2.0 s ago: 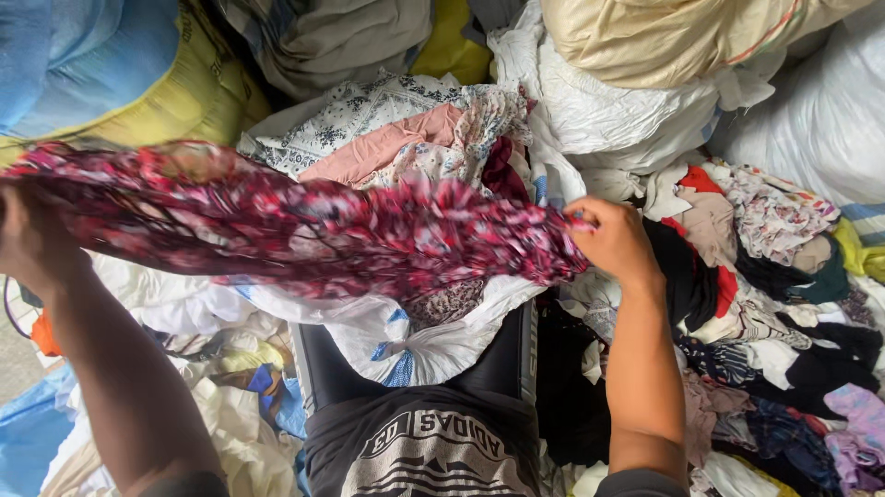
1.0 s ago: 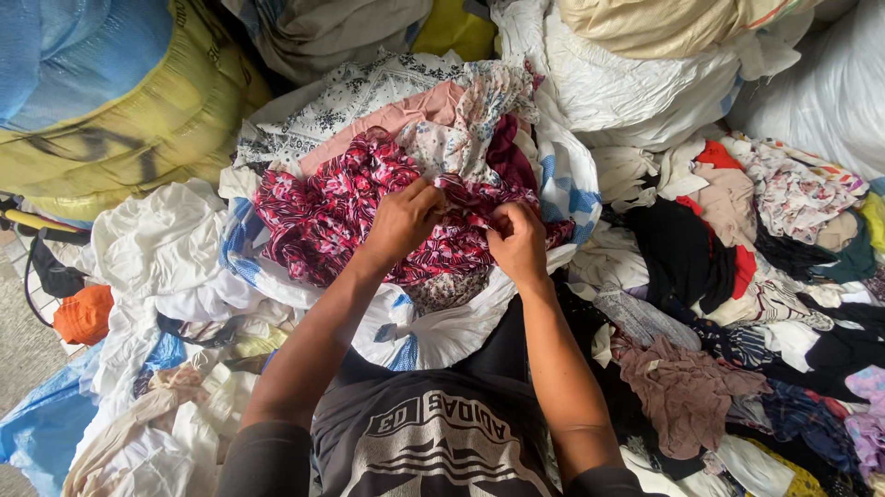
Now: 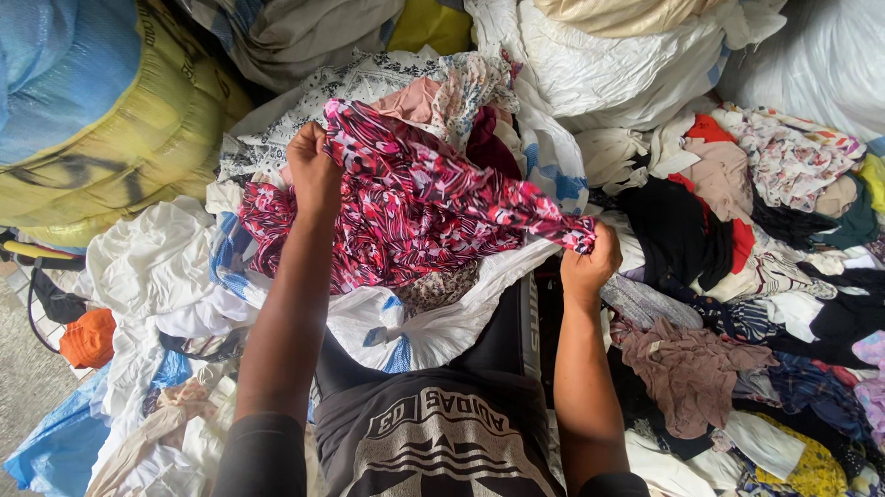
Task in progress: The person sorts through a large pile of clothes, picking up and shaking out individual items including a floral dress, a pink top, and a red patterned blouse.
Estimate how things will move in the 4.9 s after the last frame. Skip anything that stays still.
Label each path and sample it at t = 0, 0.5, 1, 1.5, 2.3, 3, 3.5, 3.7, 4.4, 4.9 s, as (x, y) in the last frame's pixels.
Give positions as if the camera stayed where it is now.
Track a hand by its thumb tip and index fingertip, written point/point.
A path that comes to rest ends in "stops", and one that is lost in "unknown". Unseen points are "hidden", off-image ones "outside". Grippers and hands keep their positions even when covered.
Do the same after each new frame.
red and pink floral blouse: (408, 196) (416, 209) (396, 205) (382, 208) (375, 209) (385, 207) (409, 221) (415, 205) (419, 203) (421, 181)
left hand: (338, 140)/(324, 158) (375, 190)/(365, 175) (377, 205)/(367, 192) (397, 271)/(376, 264) (387, 287)/(400, 274) (354, 241)/(346, 241) (238, 182)/(236, 185) (221, 166)/(215, 173) (276, 204)/(253, 154) (244, 169)/(247, 177)
right hand: (588, 222)/(586, 222) (547, 288)/(551, 277) (436, 217)/(432, 215) (416, 198)/(425, 195) (404, 192)/(423, 186) (516, 167)/(511, 156) (615, 143)/(611, 134) (638, 120)/(634, 115) (601, 108)/(599, 111) (640, 65)/(640, 61)

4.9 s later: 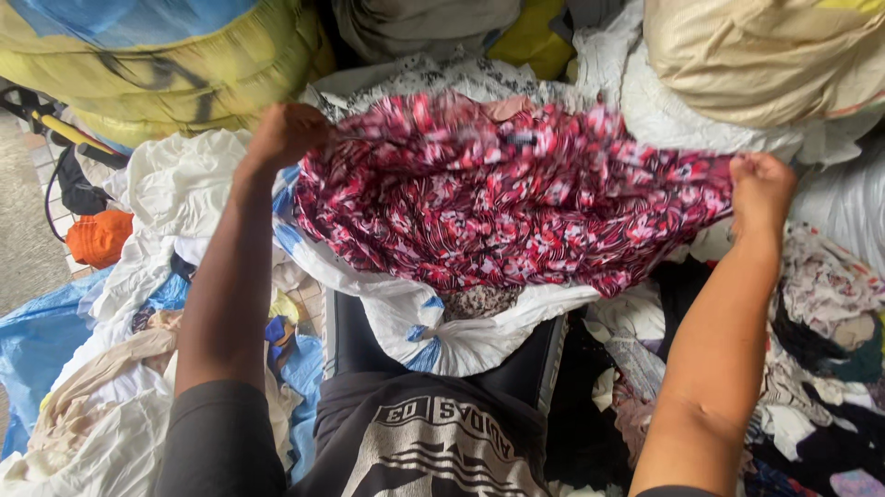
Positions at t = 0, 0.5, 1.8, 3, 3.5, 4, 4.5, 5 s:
red and pink floral blouse: (491, 196) (478, 214) (455, 223) (457, 231) stops
left hand: (328, 129)/(329, 138) (321, 159)/(318, 158) (458, 305)/(457, 308) (453, 309)/(459, 310) (448, 299)/(463, 298) (442, 294)/(461, 293) (444, 311)/(444, 307) (458, 310)/(455, 314)
right hand: (735, 156)/(735, 153) (738, 182)/(741, 176) (469, 305)/(460, 307) (471, 307)/(465, 305) (491, 303)/(487, 297) (500, 300)/(494, 290) (541, 302)/(540, 303) (470, 316)/(462, 318)

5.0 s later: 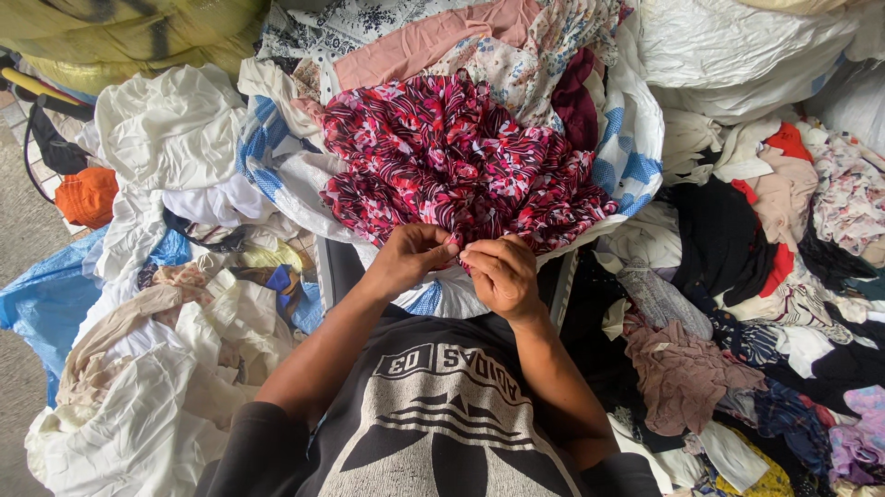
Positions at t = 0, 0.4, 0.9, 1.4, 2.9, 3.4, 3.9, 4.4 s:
left hand: (459, 248)/(456, 253) (451, 261)/(455, 253) (455, 255)/(462, 249) (443, 245)/(455, 230) (459, 265)/(457, 258) (460, 262)/(469, 259) (463, 260)/(467, 245) (445, 242)/(454, 231)
right hand: (470, 254)/(461, 256) (471, 250)/(459, 250) (476, 245)/(472, 247) (488, 243)/(484, 231) (472, 256)/(465, 260) (474, 252)/(468, 251) (479, 247)/(470, 250) (509, 236)/(504, 228)

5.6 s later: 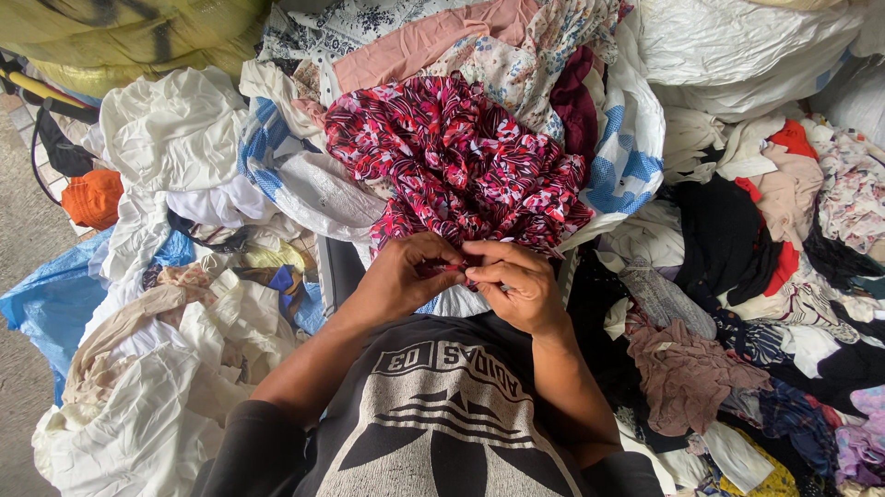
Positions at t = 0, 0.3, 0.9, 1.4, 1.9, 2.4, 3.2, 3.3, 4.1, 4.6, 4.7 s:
left hand: (465, 279)/(463, 269) (467, 273)/(470, 272) (455, 261)/(464, 253) (444, 262)/(445, 250) (449, 271)/(443, 275) (464, 268)/(459, 272) (459, 275)/(466, 272) (457, 274)/(464, 262) (427, 265)/(428, 254) (436, 287)/(434, 282) (440, 282)/(438, 279)
right hand: (473, 269)/(467, 274) (476, 261)/(473, 256) (488, 247)/(483, 241) (532, 229)/(519, 229) (493, 274)/(488, 281) (475, 269)/(466, 276) (473, 264)/(463, 267) (473, 262)/(463, 265) (527, 240)/(524, 239) (527, 235)/(519, 236) (531, 239)/(525, 242)

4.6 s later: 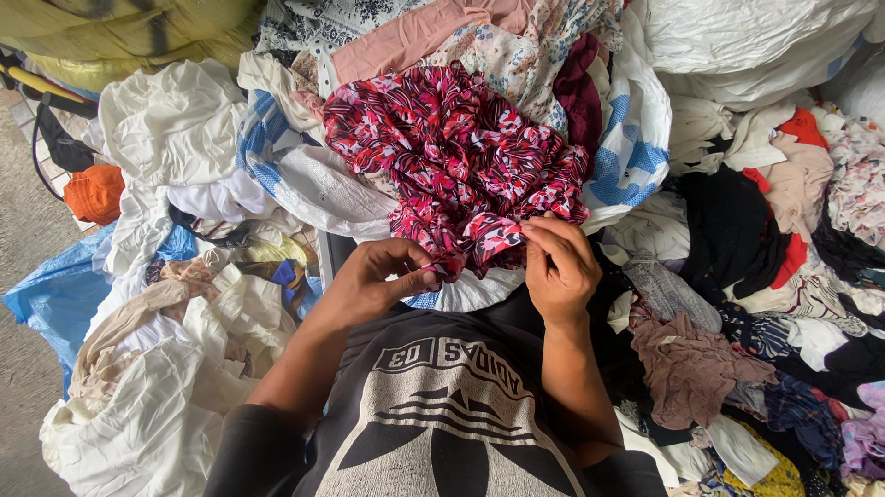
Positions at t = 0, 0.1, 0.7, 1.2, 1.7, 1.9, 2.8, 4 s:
red and pink floral blouse: (456, 160) (456, 159) (454, 158) (456, 157) (455, 155) (456, 154) (475, 123) outside
left hand: (435, 281)/(434, 276) (440, 275)/(438, 272) (461, 265)/(458, 268) (456, 281)/(457, 274) (455, 279)/(461, 260) (450, 251)/(450, 250) (321, 2)/(295, 11) outside
right hand: (529, 228)/(521, 229) (533, 232)/(526, 234) (469, 264)/(463, 271) (466, 274)/(465, 280) (465, 262)/(458, 273) (454, 275)/(454, 277) (657, 59)/(659, 49) outside

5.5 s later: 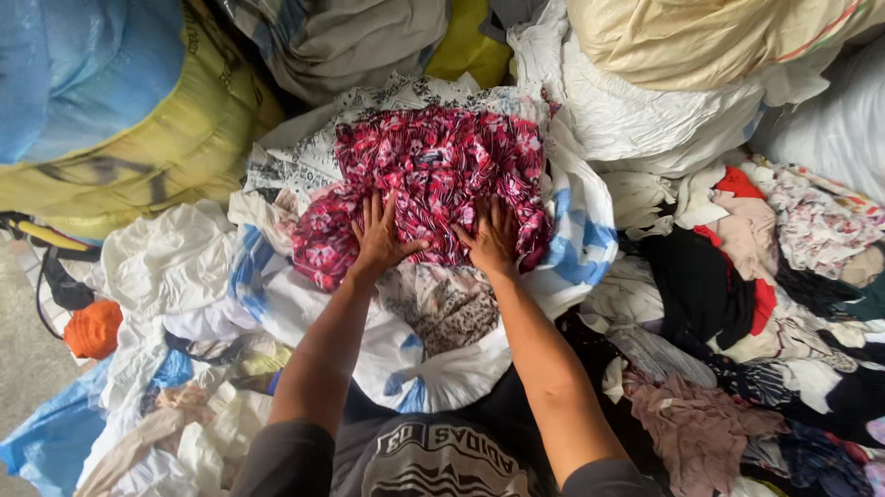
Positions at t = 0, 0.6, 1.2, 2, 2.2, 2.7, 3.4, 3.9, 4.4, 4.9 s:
dusty pink top: (694, 428) (694, 428) (694, 428) (694, 428) (694, 428) (727, 442) outside (772, 402) (461, 148) (421, 215)
left hand: (433, 247)/(395, 190) (431, 258)/(398, 204) (426, 239)/(389, 185) (420, 293)/(403, 229) (443, 316)/(439, 264) (575, 369)/(600, 338) (677, 485)/(667, 463) (696, 195)/(685, 183) (237, 146)/(168, 117) (297, 335)/(291, 324)
right hand: (451, 224)/(480, 192) (453, 231)/(483, 202) (445, 251)/(475, 199) (530, 287)/(549, 263) (656, 357)/(663, 353) (642, 397)/(638, 394) outside (862, 466)/(882, 466) (784, 251)/(758, 229) (596, 303)/(590, 294)

